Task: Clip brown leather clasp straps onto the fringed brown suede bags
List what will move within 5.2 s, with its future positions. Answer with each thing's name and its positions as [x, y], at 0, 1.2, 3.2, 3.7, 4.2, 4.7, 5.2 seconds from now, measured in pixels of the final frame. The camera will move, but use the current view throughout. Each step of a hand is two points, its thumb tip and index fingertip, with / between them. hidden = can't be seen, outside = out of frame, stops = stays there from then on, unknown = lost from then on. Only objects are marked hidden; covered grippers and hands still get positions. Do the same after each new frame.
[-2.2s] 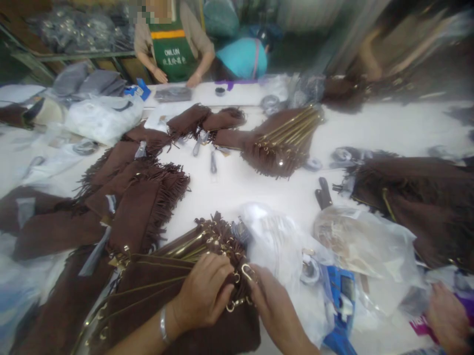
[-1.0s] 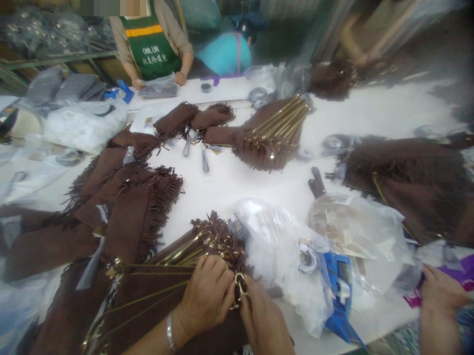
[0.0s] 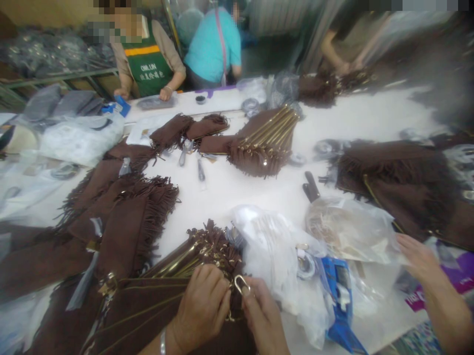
brown leather strap with gold clasp: [241, 287] [243, 289] [237, 310] [239, 316] [242, 324] [245, 331] [245, 331]
brown leather strap with gold clasp: hidden hidden [272, 196] [272, 196] [273, 193] [249, 274] [259, 286]
left hand: [226, 292]/[228, 297] [226, 294]/[232, 285] [226, 310]/[226, 295] [221, 289]/[225, 294] [216, 292]/[219, 302] [218, 300]/[216, 313] [217, 306]/[214, 321]
right hand: [247, 287]/[240, 287] [243, 294]/[238, 291] [232, 308]/[233, 303] unknown

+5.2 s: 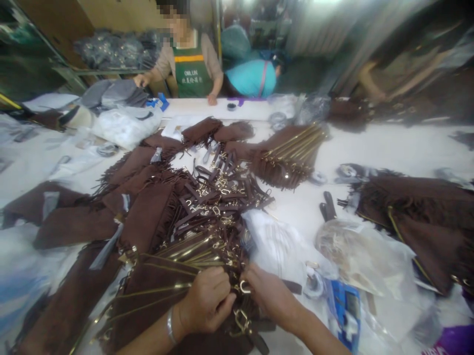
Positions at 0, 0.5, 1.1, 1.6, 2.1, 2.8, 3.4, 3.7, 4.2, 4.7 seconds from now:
brown leather strap with gold clasp: [270, 286] [271, 275] [248, 296] [271, 307] [255, 298] hidden hidden hidden hidden hidden
brown leather strap with gold clasp: hidden hidden hidden hidden hidden [247, 302] [260, 286] [248, 286] [242, 288] [242, 293]
left hand: [231, 294]/[226, 307] [232, 292]/[233, 280] [226, 293]/[230, 289] [222, 284]/[226, 284] [223, 289]/[231, 293] [228, 281]/[236, 278] [231, 287]/[230, 287] [232, 290]/[231, 291] stops
right hand: [253, 286]/[243, 286] [237, 283]/[235, 282] [242, 295]/[242, 306] [248, 298]/[245, 303] [265, 284]/[263, 295] [246, 304]/[240, 303] [254, 284]/[254, 280] [252, 290]/[242, 281] [245, 297]/[241, 281] [244, 288]/[237, 279]

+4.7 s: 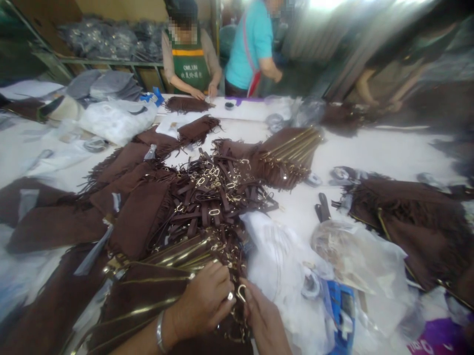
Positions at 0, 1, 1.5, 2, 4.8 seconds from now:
left hand: [234, 296]/[233, 296] [233, 295]/[229, 299] [232, 293]/[229, 296] [232, 294]/[228, 296] [232, 301]/[227, 303]
right hand: [246, 293]/[238, 283] [243, 309]/[239, 285] [252, 295]/[239, 303] [246, 309]/[240, 292] [239, 298]/[238, 287]

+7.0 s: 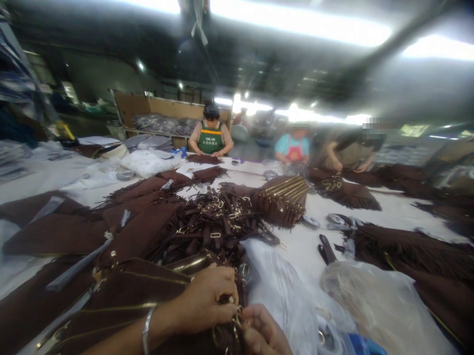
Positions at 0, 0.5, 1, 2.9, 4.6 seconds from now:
brown leather strap with gold clasp: hidden hidden hidden [335, 250] [255, 313]
left hand: [231, 308]/[234, 311] [232, 310]/[236, 313] [235, 312]/[237, 313] [237, 298]/[229, 300] [245, 328]/[229, 331]

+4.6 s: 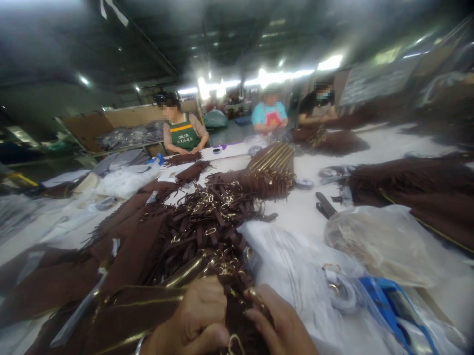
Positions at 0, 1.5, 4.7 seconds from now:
brown leather strap with gold clasp: [256, 301] [242, 323] hidden
left hand: [228, 339]/[219, 342] [235, 310]/[237, 316] [241, 327]/[235, 337]
right hand: [252, 308]/[248, 309] [254, 340]/[247, 324] [273, 305]/[264, 308]

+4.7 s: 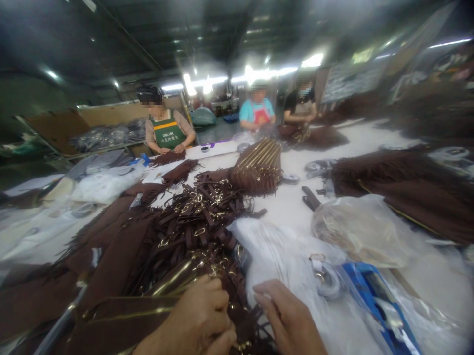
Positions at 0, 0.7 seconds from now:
left hand: [230, 329]/[225, 340] [219, 306]/[221, 307]

